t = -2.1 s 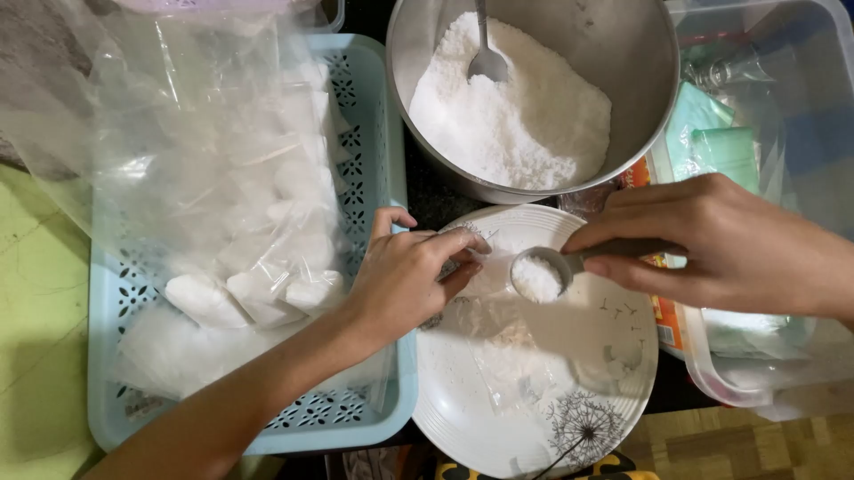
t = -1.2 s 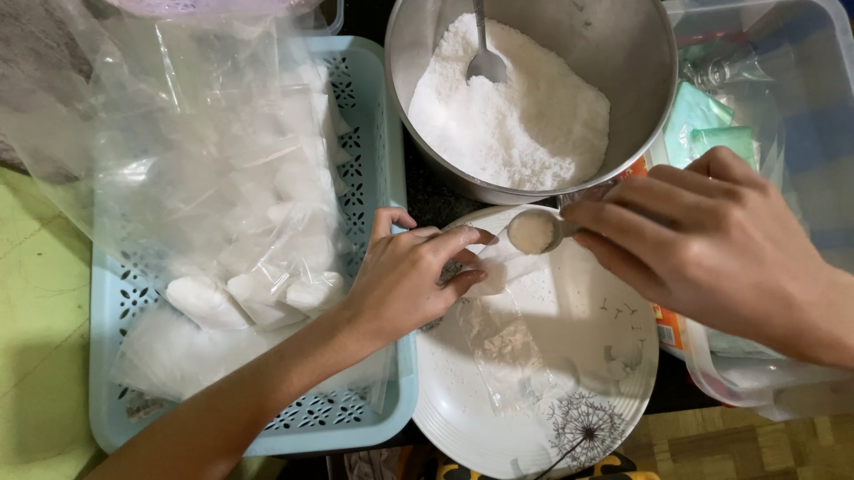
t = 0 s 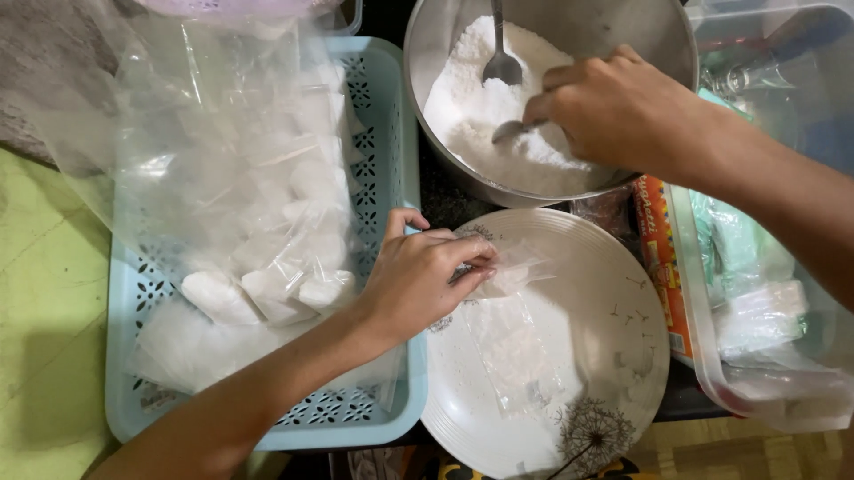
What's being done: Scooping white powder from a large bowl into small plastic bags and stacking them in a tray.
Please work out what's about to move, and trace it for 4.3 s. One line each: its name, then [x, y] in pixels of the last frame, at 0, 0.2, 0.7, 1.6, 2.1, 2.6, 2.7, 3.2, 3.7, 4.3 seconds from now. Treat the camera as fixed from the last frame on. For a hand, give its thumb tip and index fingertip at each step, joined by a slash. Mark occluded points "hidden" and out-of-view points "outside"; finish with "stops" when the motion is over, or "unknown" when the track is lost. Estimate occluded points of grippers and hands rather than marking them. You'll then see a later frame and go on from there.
gray measuring spoon: [531, 124] [553, 160] [602, 187] [586, 243] [588, 242] [566, 251] [572, 245] [537, 106] [577, 131] [586, 261]
right hand: [587, 103]/[517, 118] [569, 160]/[553, 154] [614, 202]/[591, 175] [606, 246]/[587, 225] [607, 249]/[587, 225] [598, 247]/[567, 247] [603, 246]/[573, 245] [549, 87]/[539, 94] [587, 130]/[573, 119] [591, 270]/[568, 248]

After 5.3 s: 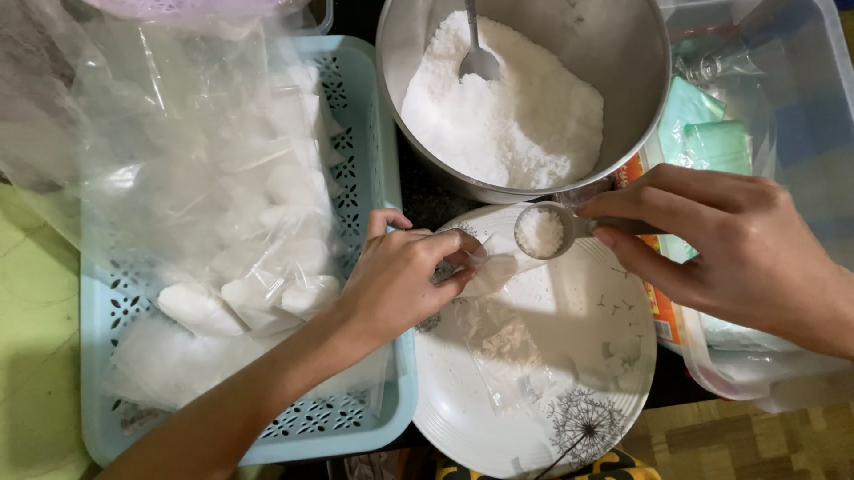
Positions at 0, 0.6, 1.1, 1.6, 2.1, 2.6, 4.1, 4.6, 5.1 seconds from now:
gray measuring spoon: [587, 227] [554, 242] [553, 256] [535, 245] [575, 266] [544, 246] [528, 265] [605, 318] [603, 320]
small clear plastic bag with powder: [498, 329] [499, 331] [498, 333] [455, 246] [484, 226] [480, 216] [491, 290] [504, 320] [502, 317]
left hand: [476, 267]/[473, 259] [473, 274]/[470, 265] [482, 268]/[476, 271] [500, 310]/[476, 247] [495, 275]/[490, 256] [472, 239]/[472, 219] [487, 244]/[493, 239] [499, 275]/[492, 265] [494, 271]/[498, 266]
right hand: [609, 235]/[587, 206] [572, 246]/[566, 231] [555, 280]/[547, 210] [505, 244]/[501, 226] [538, 276]/[511, 216] [501, 266]/[501, 261] [508, 278]/[504, 244] [531, 284]/[535, 269] [523, 293]/[532, 259]

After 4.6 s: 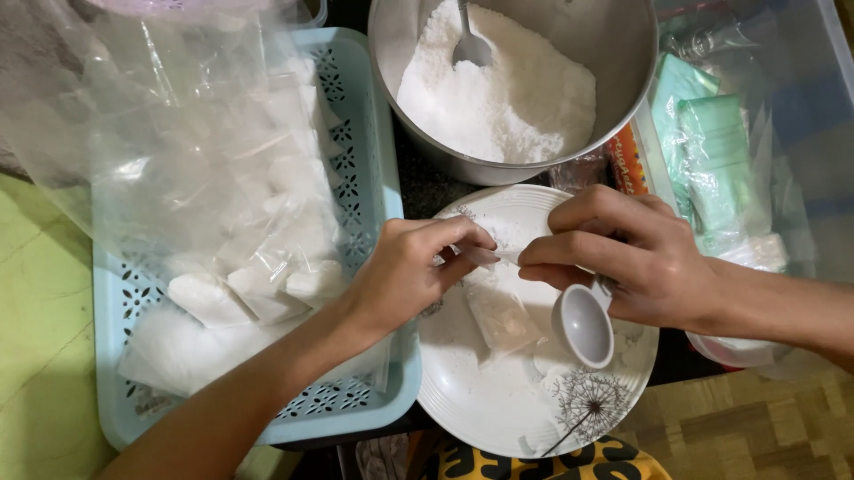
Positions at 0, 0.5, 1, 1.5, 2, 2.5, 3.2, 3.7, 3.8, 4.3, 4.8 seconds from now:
gray measuring spoon: [599, 293] [597, 293] [594, 75] [484, 104] [513, 115] [574, 181] [592, 168] [563, 184] [564, 188] [567, 204] [510, 93]
small clear plastic bag with powder: [502, 301] [499, 299] [498, 293] [499, 291] [497, 295] [495, 285] [500, 286] [500, 287] [501, 287] [500, 287] [494, 285]
left hand: [496, 259]/[488, 249] [491, 255]/[494, 250] [492, 255]/[492, 238] [494, 261]/[482, 241] [490, 254]/[482, 235] [489, 254]/[481, 233] [494, 258]/[485, 230] [496, 251]/[493, 229] [496, 250]/[492, 223] [496, 253]/[494, 227] [491, 255]/[486, 235]
right hand: [526, 264]/[529, 249] [518, 273]/[525, 238] [548, 120]/[569, 62] [514, 89]/[497, 116] [528, 120]/[515, 120] [590, 199]/[537, 179] [607, 180]/[569, 156] [580, 205]/[565, 173] [579, 205]/[566, 174] [586, 195]/[572, 206] [513, 85]/[508, 94]

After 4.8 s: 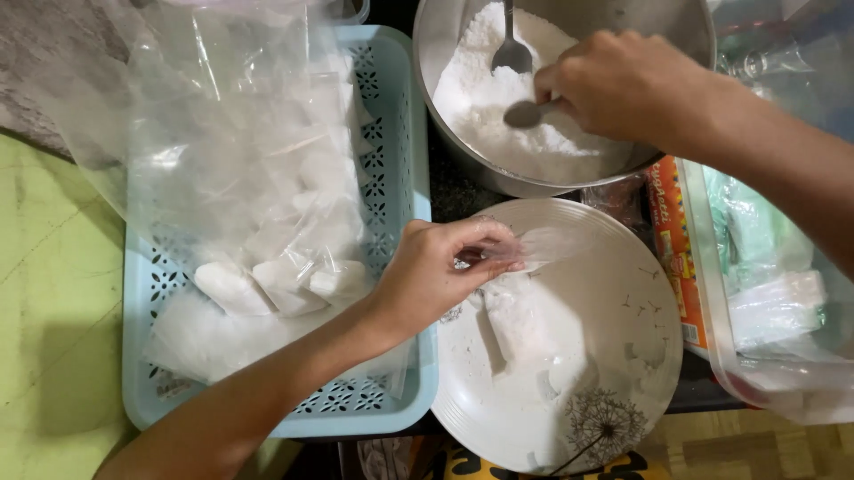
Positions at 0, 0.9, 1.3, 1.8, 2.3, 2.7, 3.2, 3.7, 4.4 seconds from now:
gray measuring spoon: [552, 105] [638, 161] [639, 208] [608, 223] [594, 106] [569, 124] stops
small clear plastic bag with powder: [520, 301] [520, 300] [524, 299] [524, 302] [524, 299] [521, 286] [534, 296] [607, 210] [622, 220]
left hand: [521, 271]/[517, 249] [510, 270]/[513, 236] [524, 268]/[520, 244] [525, 270]/[519, 245] [530, 256]/[533, 244] [525, 248]/[534, 231] [538, 274]/[544, 231] [537, 264]/[552, 253] [543, 301]/[551, 218]
right hand: [556, 96]/[548, 105] [635, 188]/[618, 155] [645, 225]/[623, 195] [625, 224]/[605, 224] [593, 107]/[586, 89] [595, 100]/[595, 90] [556, 295]/[551, 283] [635, 230]/[642, 234] [599, 260]/[583, 241]

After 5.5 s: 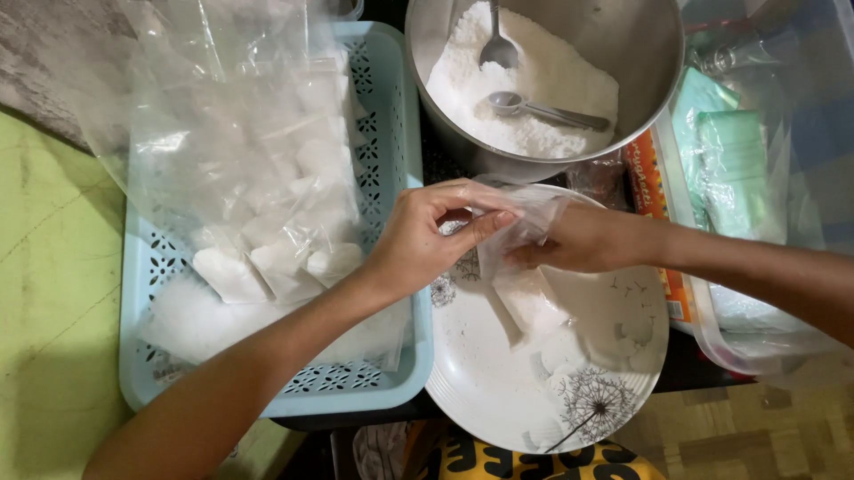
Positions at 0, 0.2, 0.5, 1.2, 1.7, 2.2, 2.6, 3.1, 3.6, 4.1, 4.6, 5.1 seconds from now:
gray measuring spoon: [548, 112] [548, 112] [548, 112] [518, 102] [555, 107] [593, 171] [580, 173] [576, 117] [535, 104] [542, 91] stops
small clear plastic bag with powder: [523, 267] [521, 271] [521, 267] [518, 265] [524, 262] [529, 260] [531, 262] [527, 261] [517, 262] [525, 256] [547, 244] [571, 194]
left hand: [511, 215]/[517, 210] [511, 221]/[508, 221] [506, 229]/[497, 232] [509, 224]/[509, 212] [504, 220]/[508, 208] [512, 222]/[510, 209] [513, 225]/[511, 207] [511, 218]/[514, 208] [501, 206]/[509, 201] [505, 202]/[520, 199] [529, 258]/[535, 253] [522, 236]/[533, 220]
right hand: [502, 255]/[503, 252] [550, 250]/[529, 234] [575, 72]/[571, 70] [527, 98]/[518, 104] [576, 112]/[554, 105] [609, 182]/[580, 157] [599, 182]/[588, 159] [599, 128]/[580, 111] [545, 88]/[538, 80] [534, 211]/[521, 187] [591, 212]/[582, 147] [593, 202]/[591, 196]

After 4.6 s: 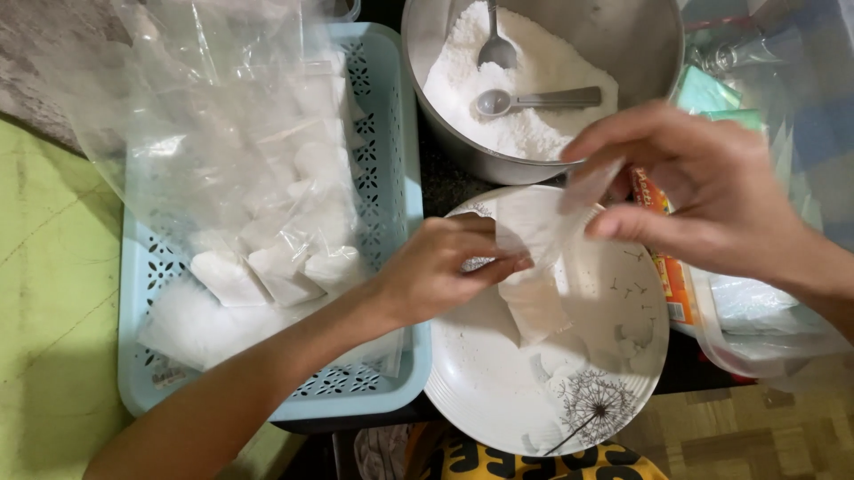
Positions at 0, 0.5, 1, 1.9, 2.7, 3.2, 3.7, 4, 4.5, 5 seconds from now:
small clear plastic bag with powder: [539, 260] [563, 210] [566, 219] [570, 229] hidden hidden [337, 109] stops
empty clear plastic bag: hidden hidden hidden [302, 333] [302, 333] [302, 333] [302, 333] [302, 333] [313, 332] [386, 299]
left hand: [524, 270]/[530, 264] [517, 247]/[528, 232] [525, 303]/[523, 242] [301, 86]/[325, 57] [211, 62]/[208, 20] [350, 139]/[378, 155] [356, 269]/[377, 280] [357, 279]/[385, 280] [361, 304]/[354, 293] [409, 286]/[405, 285]
right hand: [584, 227]/[574, 162] [586, 217]/[584, 211] [580, 213]/[565, 229] [572, 216]/[554, 220] unknown

